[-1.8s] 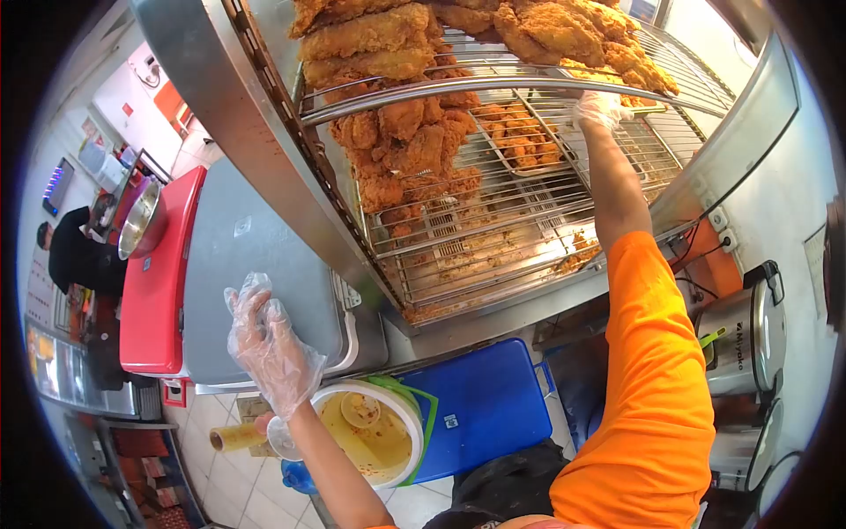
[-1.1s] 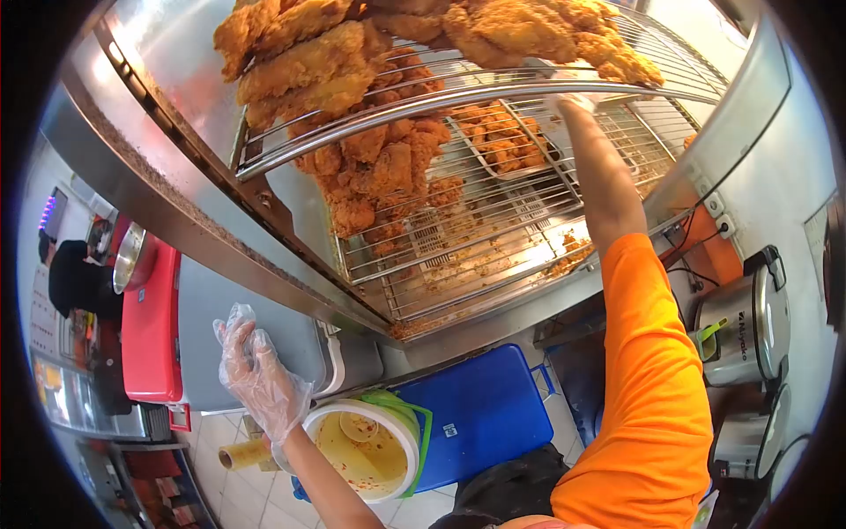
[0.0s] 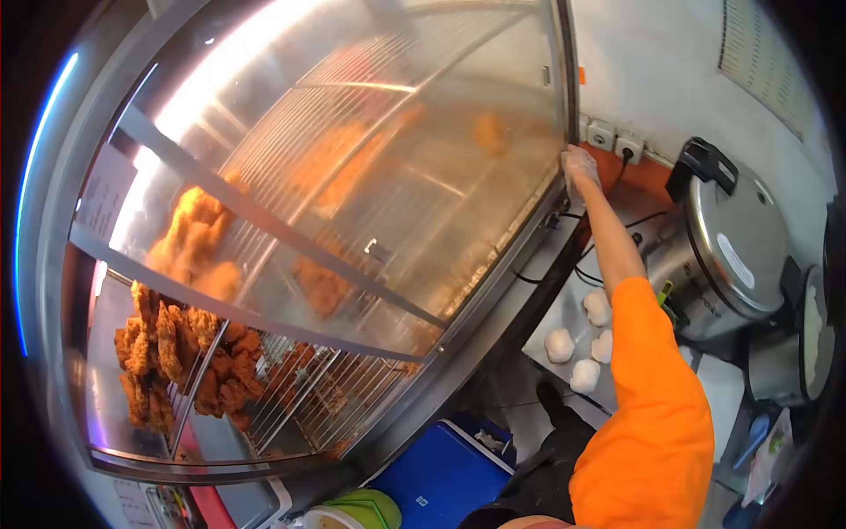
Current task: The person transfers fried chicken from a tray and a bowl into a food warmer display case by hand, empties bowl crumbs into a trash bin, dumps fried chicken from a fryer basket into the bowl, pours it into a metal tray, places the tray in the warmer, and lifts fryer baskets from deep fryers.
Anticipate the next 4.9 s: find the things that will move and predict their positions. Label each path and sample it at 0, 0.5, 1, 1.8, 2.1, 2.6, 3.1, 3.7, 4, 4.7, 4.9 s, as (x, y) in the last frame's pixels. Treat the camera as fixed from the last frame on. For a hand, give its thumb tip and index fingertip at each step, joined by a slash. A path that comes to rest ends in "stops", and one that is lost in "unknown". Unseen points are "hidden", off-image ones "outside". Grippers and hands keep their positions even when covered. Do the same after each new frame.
piece of fried chicken: (490, 132) (490, 132) (490, 132) (490, 132) (395, 104) (404, 66) (424, 69) stops
sliding glass door with latch: (375, 216) (336, 219) (293, 223) (255, 270) stops
sliding glass door: (404, 200) (366, 201) (325, 202) (323, 172) stops

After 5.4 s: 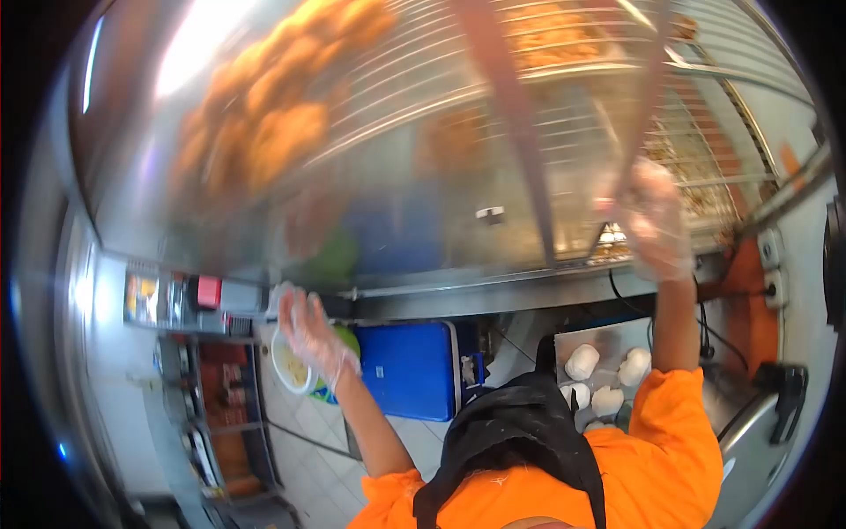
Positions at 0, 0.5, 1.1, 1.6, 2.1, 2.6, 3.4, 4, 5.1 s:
sliding glass door: (423, 145) (475, 168) (300, 425) hidden hidden hidden hidden hidden hidden
left hand: (296, 309)/(281, 298) (286, 389)/(281, 387) (304, 474)/(299, 467) outside outside outside outside outside outside
right hand: (602, 205)/(613, 191) (688, 221)/(710, 191) (339, 452)/(319, 394) (278, 509)/(282, 523) (273, 513)/(273, 514) outside (281, 522)/(286, 525) outside outside

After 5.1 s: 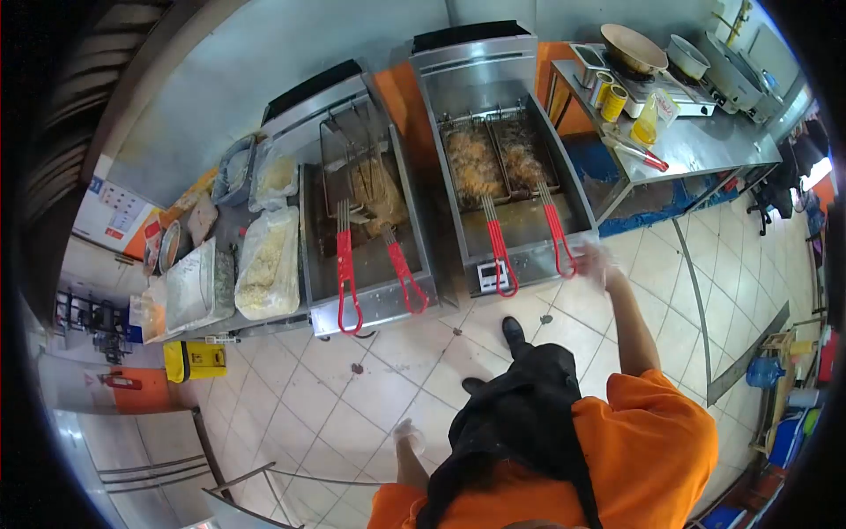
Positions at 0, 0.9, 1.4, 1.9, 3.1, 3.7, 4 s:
red-handled fryer basket with orange-brown chicken: (521, 159) (531, 119) stops
left hand: (412, 418)/(415, 423) (440, 393)/(437, 397) (441, 415)/(440, 417) (444, 417)/(443, 417) (434, 426)/(435, 426) (421, 424)/(421, 426) (427, 423)/(427, 422)
right hand: (585, 239)/(573, 247) (593, 185)/(584, 186) (602, 176)/(580, 188) (498, 233)/(491, 247) (518, 304)/(515, 293) (532, 287)/(539, 289) (532, 292)/(538, 294)

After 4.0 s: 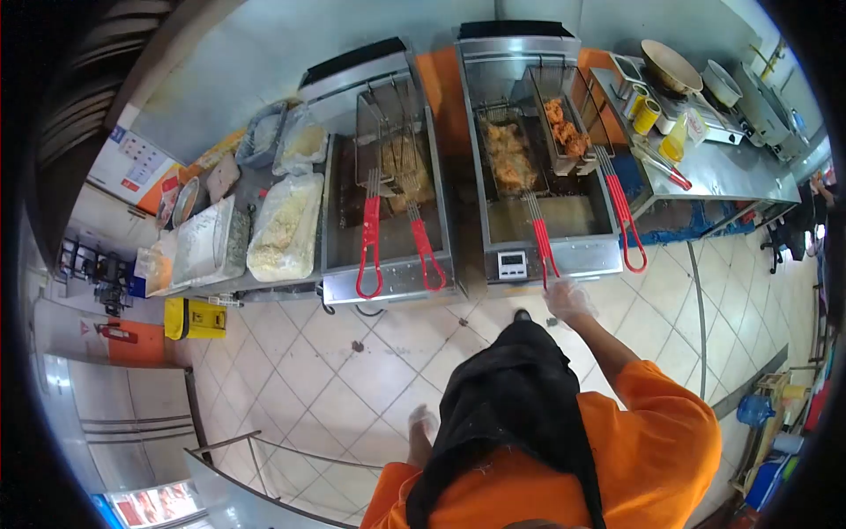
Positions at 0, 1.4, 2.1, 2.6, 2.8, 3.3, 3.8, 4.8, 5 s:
red-handled fryer basket with golden chicken: (509, 155) (511, 148) (507, 149) (507, 149) (509, 149) (507, 150) (522, 151) (530, 151) (521, 150)
left hand: (424, 407)/(424, 406) (427, 401)/(426, 402) (433, 403)/(433, 404) (442, 404)/(440, 404) (445, 408)/(441, 407) (441, 409)/(437, 405) (443, 417)/(441, 414) (441, 402)/(440, 400) (444, 405)/(442, 404)
right hand: (550, 286)/(554, 289) (534, 256)/(543, 260) (554, 251)/(551, 258) (540, 246)/(533, 250) (526, 227)/(521, 235) (515, 198)/(504, 194) (541, 217)/(532, 215) stops

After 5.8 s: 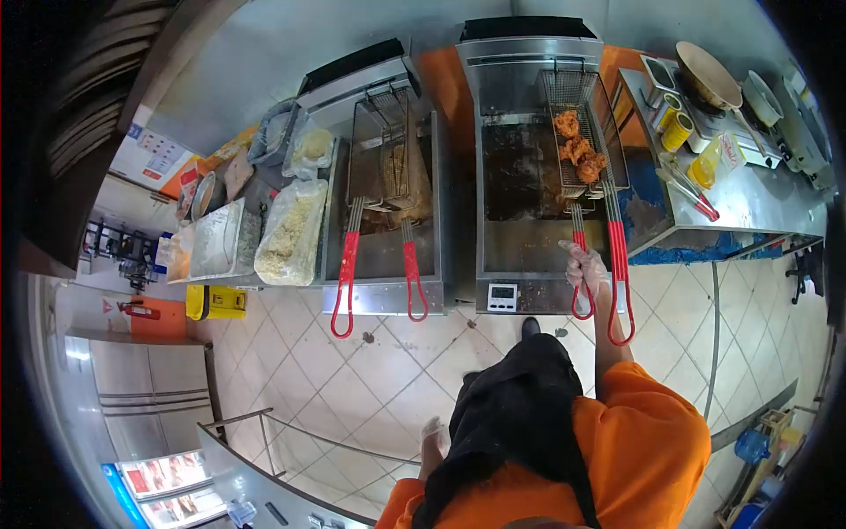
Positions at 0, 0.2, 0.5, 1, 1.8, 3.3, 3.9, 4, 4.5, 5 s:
red-handled fryer basket with small pale pieces: (406, 183) (406, 183) (406, 183) (399, 180) (395, 195) (414, 195) (374, 194) (376, 180) (488, 160) (503, 163)
empty red-handled fryer basket: (379, 152) (379, 152) (379, 152) (360, 152) (330, 167) stops
left hand: (441, 420)/(439, 418) (436, 411)/(433, 409) (366, 349)/(378, 338) (310, 256)/(322, 255) (274, 266)/(299, 264) (369, 405)/(374, 406) (376, 412)/(376, 411) (372, 402)/(377, 404) (399, 409)/(395, 408) (397, 400)/(395, 399)
right hand: (572, 248)/(565, 246) (592, 256)/(588, 254) (503, 292)/(500, 298) (381, 275)/(381, 282) (365, 308)/(368, 312) (392, 333)/(392, 330) (362, 300)/(367, 300) (363, 291)/(365, 290) (478, 253)/(473, 250) (517, 227)/(506, 227)

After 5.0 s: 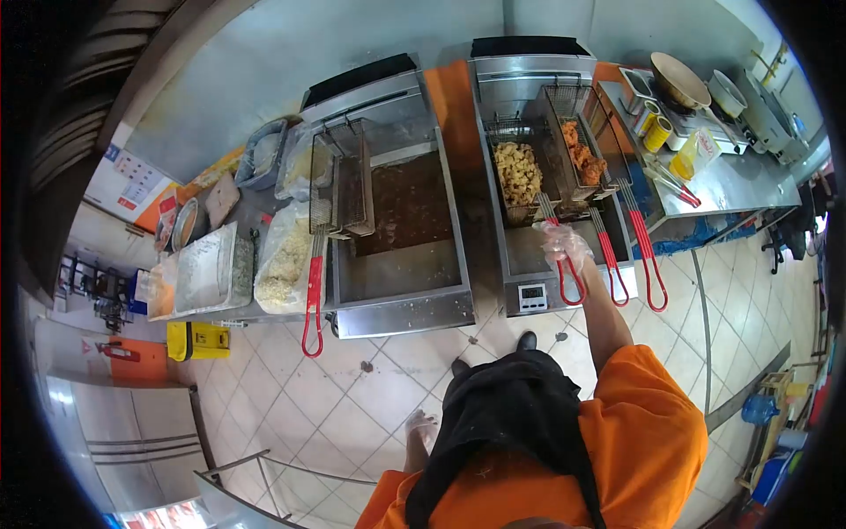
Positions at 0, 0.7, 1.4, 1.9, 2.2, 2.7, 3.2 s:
red-handled fryer basket with orange-brown chicken: (582, 144) (582, 144) (567, 139) (542, 143) stops
red-handled fryer basket with golden chicken: (568, 179) (568, 179) (568, 179) (568, 179) (568, 179) (571, 174) (589, 160)
red-handled fryer basket with small pale pieces: (518, 172) (532, 191) stops
left hand: (433, 419)/(429, 418) (424, 413)/(420, 412) (477, 408)/(475, 410) (436, 404)/(444, 404) (444, 423)/(450, 423) (449, 432)/(454, 433) (453, 419)/(458, 420)
right hand: (550, 226)/(538, 227) (635, 290)/(638, 290) (606, 222)/(603, 223) (581, 235)/(572, 249) (620, 252)/(619, 253) (616, 225)/(609, 222) (645, 225)/(639, 221)

